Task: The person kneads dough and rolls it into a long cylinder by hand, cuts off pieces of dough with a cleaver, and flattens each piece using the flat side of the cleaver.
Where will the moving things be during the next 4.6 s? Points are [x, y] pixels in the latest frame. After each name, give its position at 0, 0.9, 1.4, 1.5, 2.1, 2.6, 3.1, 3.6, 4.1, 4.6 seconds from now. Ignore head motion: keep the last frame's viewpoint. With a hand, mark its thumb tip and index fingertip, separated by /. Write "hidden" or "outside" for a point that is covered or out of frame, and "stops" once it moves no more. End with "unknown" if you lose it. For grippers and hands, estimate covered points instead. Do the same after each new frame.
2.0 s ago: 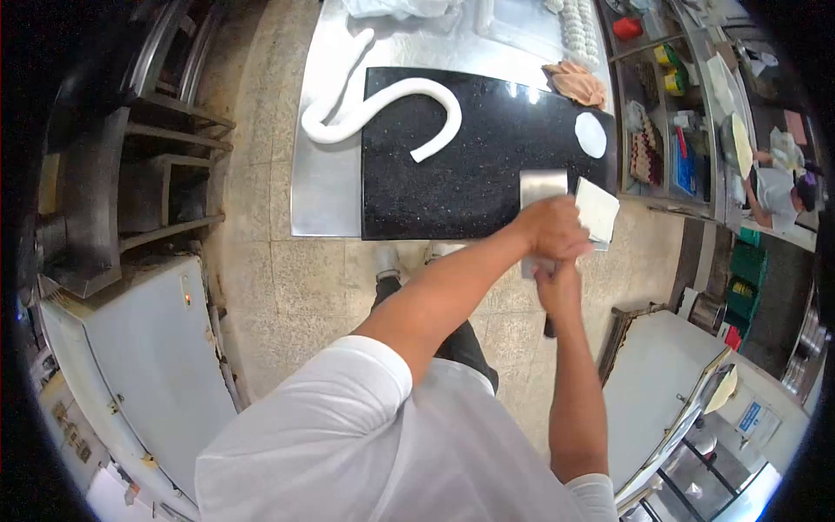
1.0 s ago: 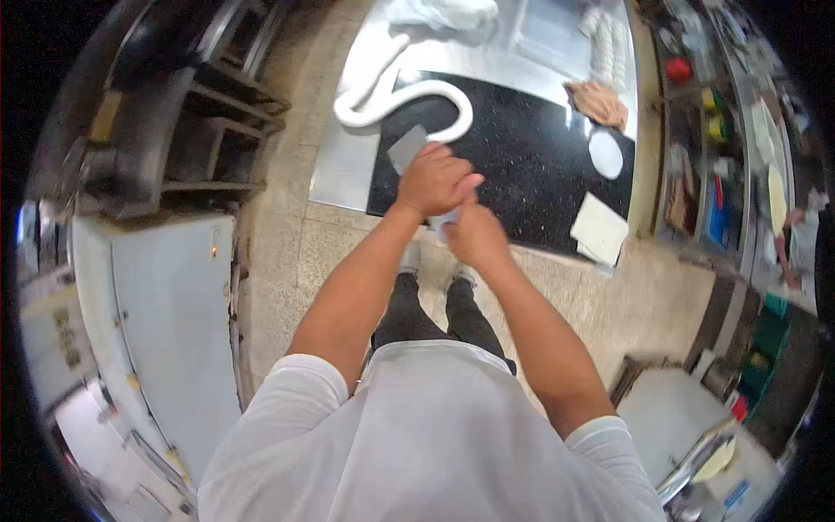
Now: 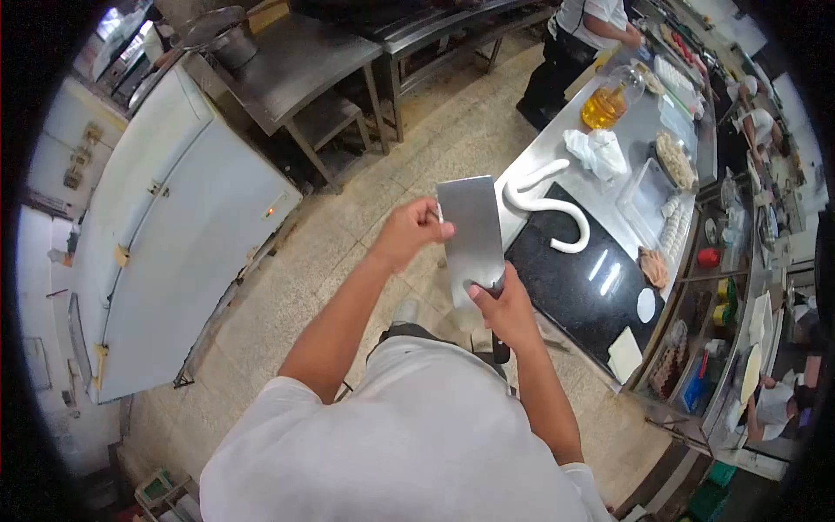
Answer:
steel cleaver with black handle: [472, 238] [588, 367] [619, 361] [616, 363] [558, 242] [541, 345] [618, 358] [554, 310] [564, 315] [570, 318]
white dough wrapper: hidden hidden hidden hidden [578, 210] hidden hidden hidden [632, 302] [632, 302]
left hand: [451, 228]/[448, 216] [435, 217]/[430, 216] [515, 236]/[510, 228] [532, 247]/[534, 232] [549, 236]/[555, 228] [533, 286]/[528, 272] [576, 335]/[596, 328] [562, 334]/[581, 336] [558, 334]/[575, 342] [567, 335]/[583, 341]
right hand: [472, 286]/[484, 269] [567, 391]/[569, 391] [598, 375]/[593, 377] [592, 378]/[588, 379] [551, 288]/[550, 290] [527, 381]/[526, 385] [600, 369]/[592, 370] [548, 332]/[538, 342] [548, 337]/[553, 352] [553, 336]/[562, 352]

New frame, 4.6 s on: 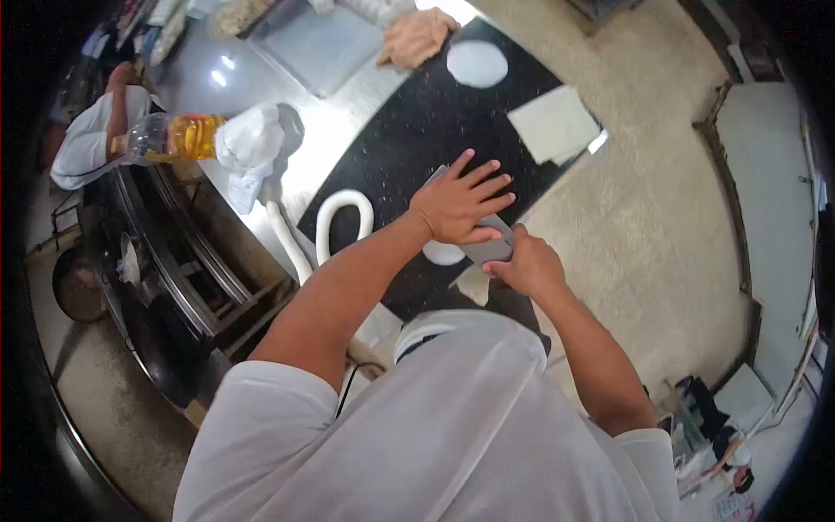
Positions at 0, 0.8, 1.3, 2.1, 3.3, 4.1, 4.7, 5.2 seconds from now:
steel cleaver with black handle: [472, 222] [481, 268] [486, 264] [481, 217] [505, 266] [549, 206] [538, 169] [369, 258]
white dough wrapper: [444, 252] [444, 252] [444, 252] [444, 252] [444, 236] [469, 73] stops
left hand: [495, 240]/[510, 202] [503, 280]/[519, 242] [506, 262]/[514, 222] [507, 215]/[522, 172] [453, 220]/[446, 206] [449, 75]/[438, 62] [372, 243]/[353, 238] [353, 260]/[342, 246]
right hand: [491, 263]/[519, 235] [494, 306]/[516, 274] [500, 298]/[516, 271] [497, 247]/[518, 228] [510, 319]/[529, 307] [584, 249]/[589, 234] [547, 216]/[545, 217] [422, 296]/[424, 285]

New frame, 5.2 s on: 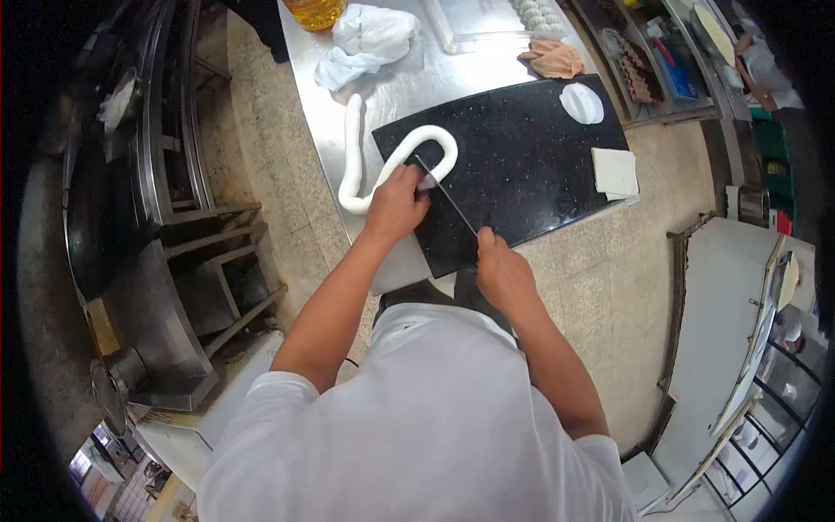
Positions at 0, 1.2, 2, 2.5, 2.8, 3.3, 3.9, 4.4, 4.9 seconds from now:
steel cleaver with black handle: [446, 196] [506, 255] [529, 211] [537, 206] [537, 231] [540, 239] [534, 215] [552, 249] [502, 290]
white dough wrapper: [425, 183] hidden [542, 214] [542, 214] [542, 214] [542, 214] [542, 214] [542, 214] [512, 228]
left hand: [423, 192]/[420, 173] [529, 259]/[548, 233] [549, 229]/[573, 211] [560, 220]/[579, 197] [553, 253]/[569, 232] [559, 261]/[575, 239] [556, 226]/[579, 201] [572, 255]/[592, 234] [536, 223]/[522, 210]
right hand: [485, 251]/[487, 243] [518, 268]/[521, 271] [523, 253]/[541, 249] [535, 250]/[556, 237] [533, 278]/[550, 270] [536, 284]/[553, 275] [532, 249]/[544, 243] [546, 270]/[561, 268] [502, 332]/[518, 325]

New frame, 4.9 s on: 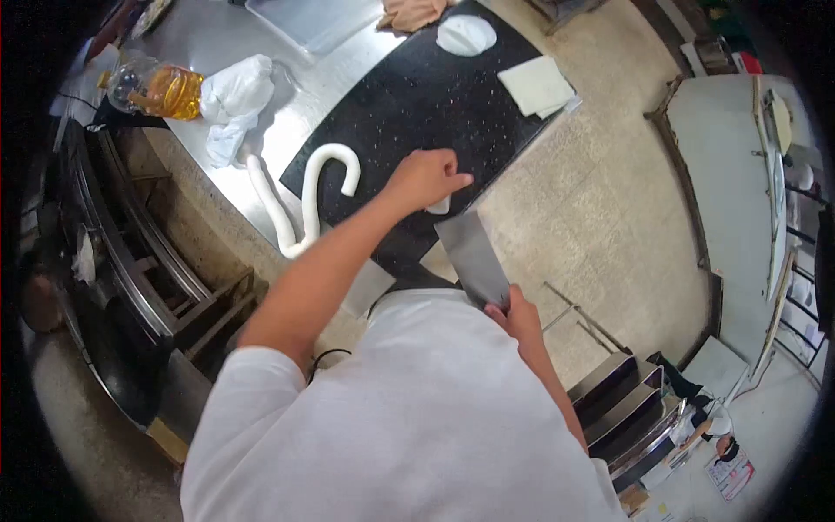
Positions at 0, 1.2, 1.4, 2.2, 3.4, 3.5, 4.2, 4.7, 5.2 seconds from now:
steel cleaver with black handle: [474, 260] [563, 86] [536, 107] [439, 239] [454, 193] [450, 215] [462, 192] [472, 190] [477, 181]
white dough wrapper: [438, 204] [453, 46] stops
left hand: [468, 183]/[449, 176] [422, 139]/[414, 124] [359, 191]/[339, 188] [359, 213]/[346, 233] [483, 180]/[490, 142] [477, 214]/[492, 179] [484, 207]/[500, 176] [495, 207]/[508, 172] [505, 194]/[514, 160]
right hand: [490, 301]/[506, 287] [558, 127]/[555, 132] [541, 146]/[540, 151] [484, 273]/[489, 267] [475, 209]/[481, 203] [474, 242]/[481, 226] [475, 238]/[499, 219] [485, 238]/[506, 212] [491, 226]/[512, 203]

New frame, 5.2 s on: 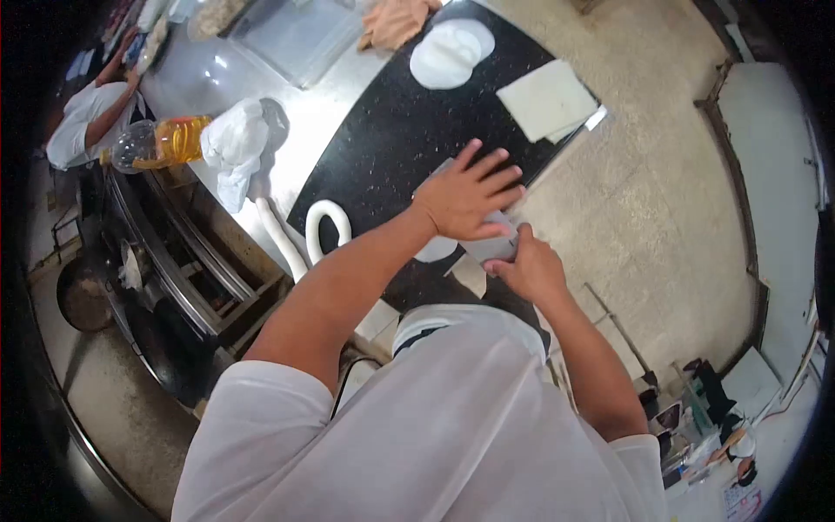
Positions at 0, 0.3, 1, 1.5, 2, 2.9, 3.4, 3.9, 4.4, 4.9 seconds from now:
steel cleaver with black handle: [478, 219] [464, 254] [463, 227] [476, 281] [416, 210] [542, 128] [351, 263] [397, 243] [400, 219] [400, 219]
long white dough rope: [313, 240] [313, 240] [313, 240] [313, 240] [313, 240] [313, 240] [313, 261] stops
white dough wrapper: [436, 245] [436, 245] [436, 245] [413, 261] [413, 251] [429, 62] [429, 62] [429, 62] [432, 64] [437, 63]
white dough wrapper: hidden hidden hidden hidden hidden hidden [337, 255] [366, 265] [402, 278] [397, 268]
left hand: [505, 237]/[519, 194] [492, 257]/[505, 215] [487, 237]/[503, 194] [461, 231]/[443, 213] [422, 230]/[420, 210] [359, 244]/[336, 239] [341, 261]/[332, 249] [349, 258]/[344, 271] [411, 259]/[405, 251] [404, 249]/[402, 249]
right hand: [490, 267]/[520, 238] [482, 294]/[501, 265] [478, 271]/[505, 242] [479, 330]/[503, 316] [457, 260]/[472, 239] [545, 176]/[544, 181] [403, 295]/[407, 287] [443, 232]/[452, 217] [439, 47]/[443, 17] [448, 24]/[450, 22]

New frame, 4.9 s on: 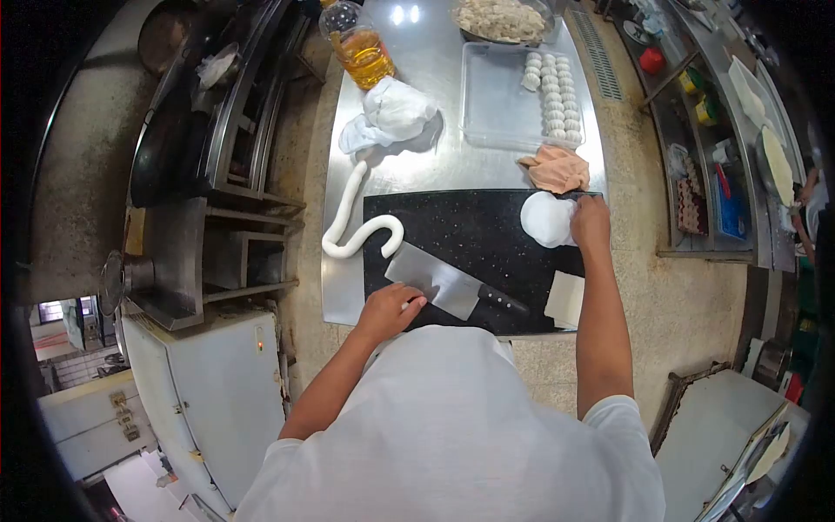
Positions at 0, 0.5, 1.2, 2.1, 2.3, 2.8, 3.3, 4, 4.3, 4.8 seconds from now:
steel cleaver with black handle: [434, 281] [434, 281] [434, 281] [434, 281] [435, 279] [432, 286] [531, 405] [405, 328] [427, 320] [440, 310]
left hand: [423, 301]/[418, 298] [416, 290]/[413, 287] [415, 283]/[410, 284] [415, 280]/[405, 284] [413, 283]/[399, 290] [397, 297]/[380, 298] [433, 328]/[458, 304] [420, 342]/[454, 328] [445, 329]/[479, 311] [442, 331]/[481, 323]
right hand: [578, 206]/[580, 206] [581, 201]/[580, 201] [553, 215]/[565, 212] [489, 158]/[494, 127] [480, 298]/[488, 265] [461, 338]/[469, 321] [486, 420]/[489, 409] [410, 350]/[419, 354] [421, 343]/[426, 349] [424, 336]/[451, 339]

